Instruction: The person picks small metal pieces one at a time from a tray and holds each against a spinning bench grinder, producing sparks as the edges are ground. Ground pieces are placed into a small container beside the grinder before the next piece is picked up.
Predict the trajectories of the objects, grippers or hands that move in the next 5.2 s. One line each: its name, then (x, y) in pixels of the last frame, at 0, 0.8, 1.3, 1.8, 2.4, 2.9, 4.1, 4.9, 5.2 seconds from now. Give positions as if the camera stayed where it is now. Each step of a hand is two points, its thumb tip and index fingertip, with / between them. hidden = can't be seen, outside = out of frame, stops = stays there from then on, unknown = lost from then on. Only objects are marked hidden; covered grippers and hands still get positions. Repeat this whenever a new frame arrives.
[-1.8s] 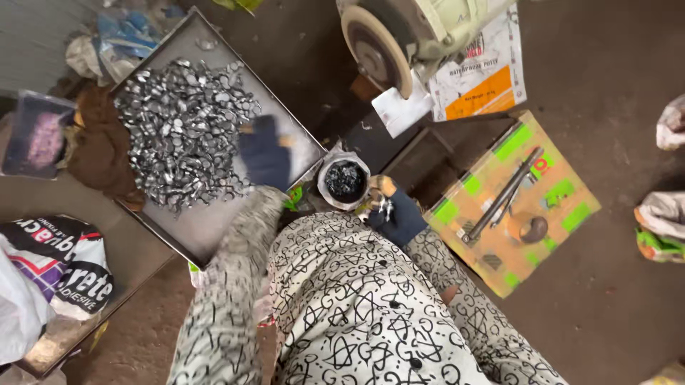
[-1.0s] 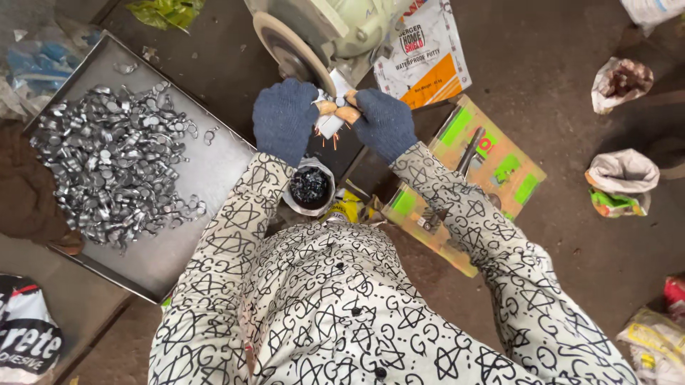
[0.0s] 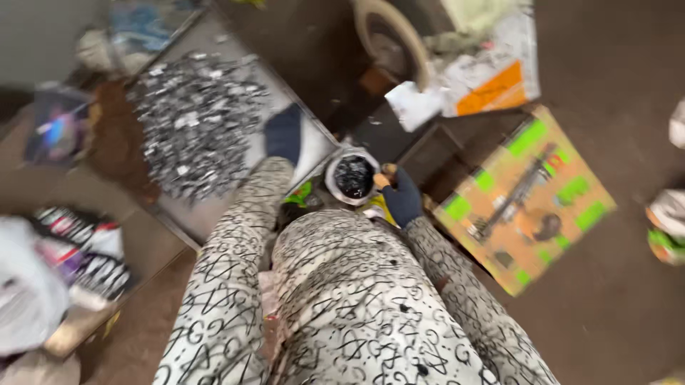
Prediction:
small shiny metal piece: (333, 108) (419, 99) (416, 96) (389, 193) hidden hidden hidden hidden hidden
small shiny metal piece: hidden hidden hidden hidden (381, 156) (411, 112) (423, 147) hidden hidden
small shiny metal piece: hidden hidden hidden hidden (288, 136) (288, 136) (288, 136) (415, 105) (424, 97)
left hand: (304, 108)/(305, 90) (402, 112)/(402, 92) (408, 108)/(398, 94) (291, 100)/(254, 95) (372, 156)/(379, 142) (400, 114)/(404, 95) (412, 150)/(407, 124) (401, 115)/(397, 90) (408, 102)/(399, 90)
right hand: (369, 170)/(378, 161) (417, 114)/(430, 103) (424, 107)/(425, 89) (398, 168)/(384, 171) (382, 167)/(379, 153) (407, 124)/(421, 107) (437, 133)/(429, 131) (412, 125)/(425, 105) (419, 109)/(434, 97)

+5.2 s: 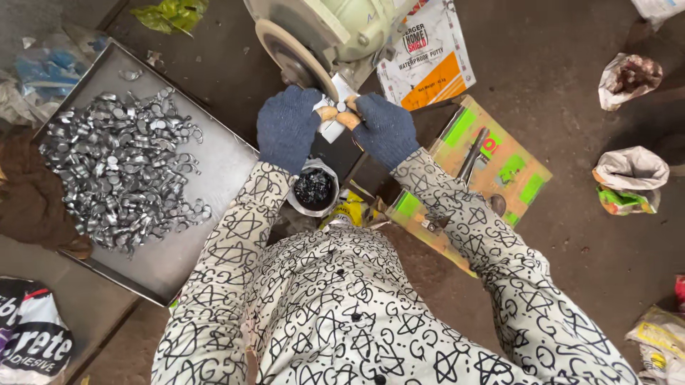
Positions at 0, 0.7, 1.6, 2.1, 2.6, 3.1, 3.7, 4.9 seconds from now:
small shiny metal piece: (339, 106) (349, 160) hidden hidden hidden hidden hidden hidden
small shiny metal piece: hidden hidden (276, 175) (340, 109) (340, 106) (332, 182) hidden hidden
small shiny metal piece: hidden hidden (196, 168) (196, 168) (196, 168) (196, 168) hidden (343, 103)
left hand: (328, 112)/(317, 102) (338, 165)/(323, 139) (262, 168)/(259, 149) (327, 120)/(321, 98) (330, 118)/(322, 102) (317, 174)/(307, 155) (208, 170)/(202, 148) (334, 111)/(323, 102)
right hand: (337, 118)/(350, 104) (366, 140)/(358, 138) (282, 198)/(282, 171) (338, 123)/(347, 102) (340, 118)/(349, 103) (348, 157)/(338, 164) (306, 174)/(297, 177) (338, 117)/(353, 103)

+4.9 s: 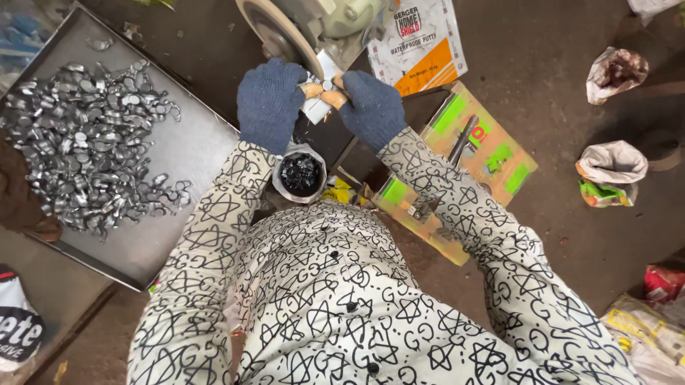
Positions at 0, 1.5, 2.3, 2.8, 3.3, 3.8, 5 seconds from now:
small shiny metal piece: hidden (325, 90) (348, 116) hidden hidden hidden hidden
small shiny metal piece: hidden hidden hidden (156, 170) (156, 170) (156, 170) (330, 89)
left hand: (315, 92)/(305, 82) (310, 102)/(302, 80) (330, 141)/(322, 109) (219, 165)/(221, 147) (314, 99)/(308, 86) (314, 105)/(313, 84) (318, 95)/(306, 82)
right hand: (320, 98)/(336, 84) (323, 104)/(334, 88) (345, 115)/(345, 107) (279, 194)/(276, 172) (324, 106)/(334, 87) (333, 95)/(326, 74) (326, 102)/(338, 89)

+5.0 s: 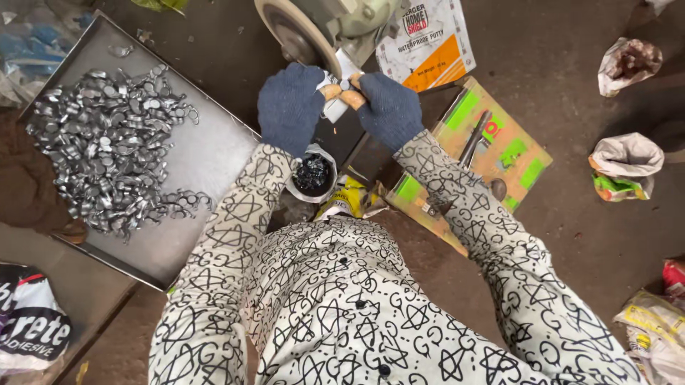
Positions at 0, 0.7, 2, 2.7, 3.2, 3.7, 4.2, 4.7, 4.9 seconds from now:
small shiny metal piece: (344, 84) (364, 135) hidden hidden hidden hidden hidden hidden hidden
small shiny metal piece: hidden hidden (340, 94) (344, 82) (352, 169) (348, 174) (351, 80) (342, 150) (339, 173)
left hand: (332, 91)/(320, 78) (339, 150)/(333, 127) (329, 105)/(324, 78) (336, 97)/(332, 81) (331, 186)/(334, 158) (329, 179)/(331, 155) (340, 87)/(324, 81) (357, 130)/(346, 117) (279, 169)/(271, 143)
right hand: (340, 97)/(352, 84) (375, 117)/(362, 116) (344, 110)/(354, 93) (356, 85)/(355, 70) (358, 179)/(353, 156) (350, 189)/(354, 155) (346, 95)/(361, 78) (367, 94)/(367, 86) (348, 154)/(334, 159)

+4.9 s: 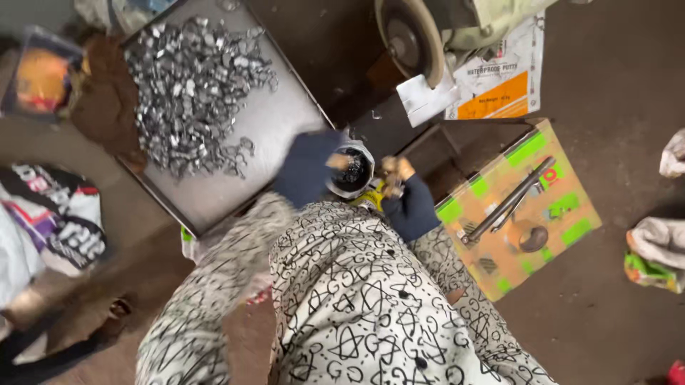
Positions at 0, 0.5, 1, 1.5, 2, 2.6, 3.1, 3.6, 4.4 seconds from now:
small shiny metal piece: hidden hidden (416, 133) (444, 105) (435, 97) (433, 95) (434, 94) (376, 193) hidden
left hand: (340, 157)/(341, 131) (311, 135)/(310, 122) (398, 134)/(397, 119) (416, 112)/(409, 107) (418, 111)/(419, 84) (411, 97)/(408, 83) (419, 115)/(419, 105) (286, 64)/(280, 41) (416, 107)/(417, 88)
right hand: (406, 161)/(391, 162) (339, 175)/(347, 156) (418, 141)/(422, 136) (439, 111)/(456, 98) (434, 109)/(446, 92) (429, 108)/(445, 94) (448, 103)/(448, 88) (391, 174)/(371, 172) (431, 112)/(448, 93)

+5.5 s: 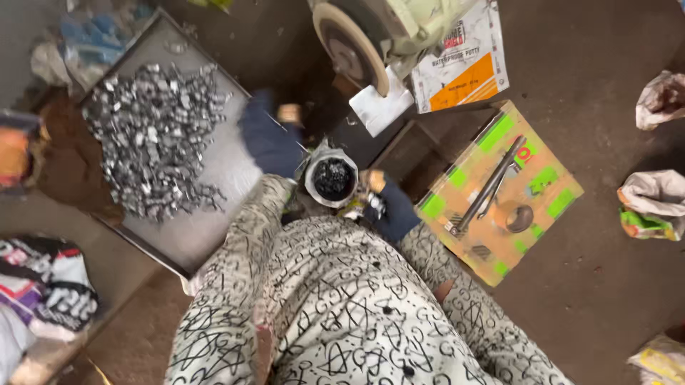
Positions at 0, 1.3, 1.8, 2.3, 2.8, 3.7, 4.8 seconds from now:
small shiny metal piece: hidden hidden hidden (363, 131) (382, 106) hidden hidden
left hand: (299, 116)/(272, 90) (374, 113)/(374, 95) (232, 112)/(229, 97) (361, 148)/(356, 98) (369, 118)/(369, 107) (385, 141)/(379, 125) (378, 109)/(368, 96)
right hand: (377, 177)/(367, 175) (397, 109)/(391, 92) (350, 180)/(355, 172) (362, 161)/(370, 137) (383, 123)/(394, 106) (409, 115)/(404, 109) (388, 119)/(398, 98)

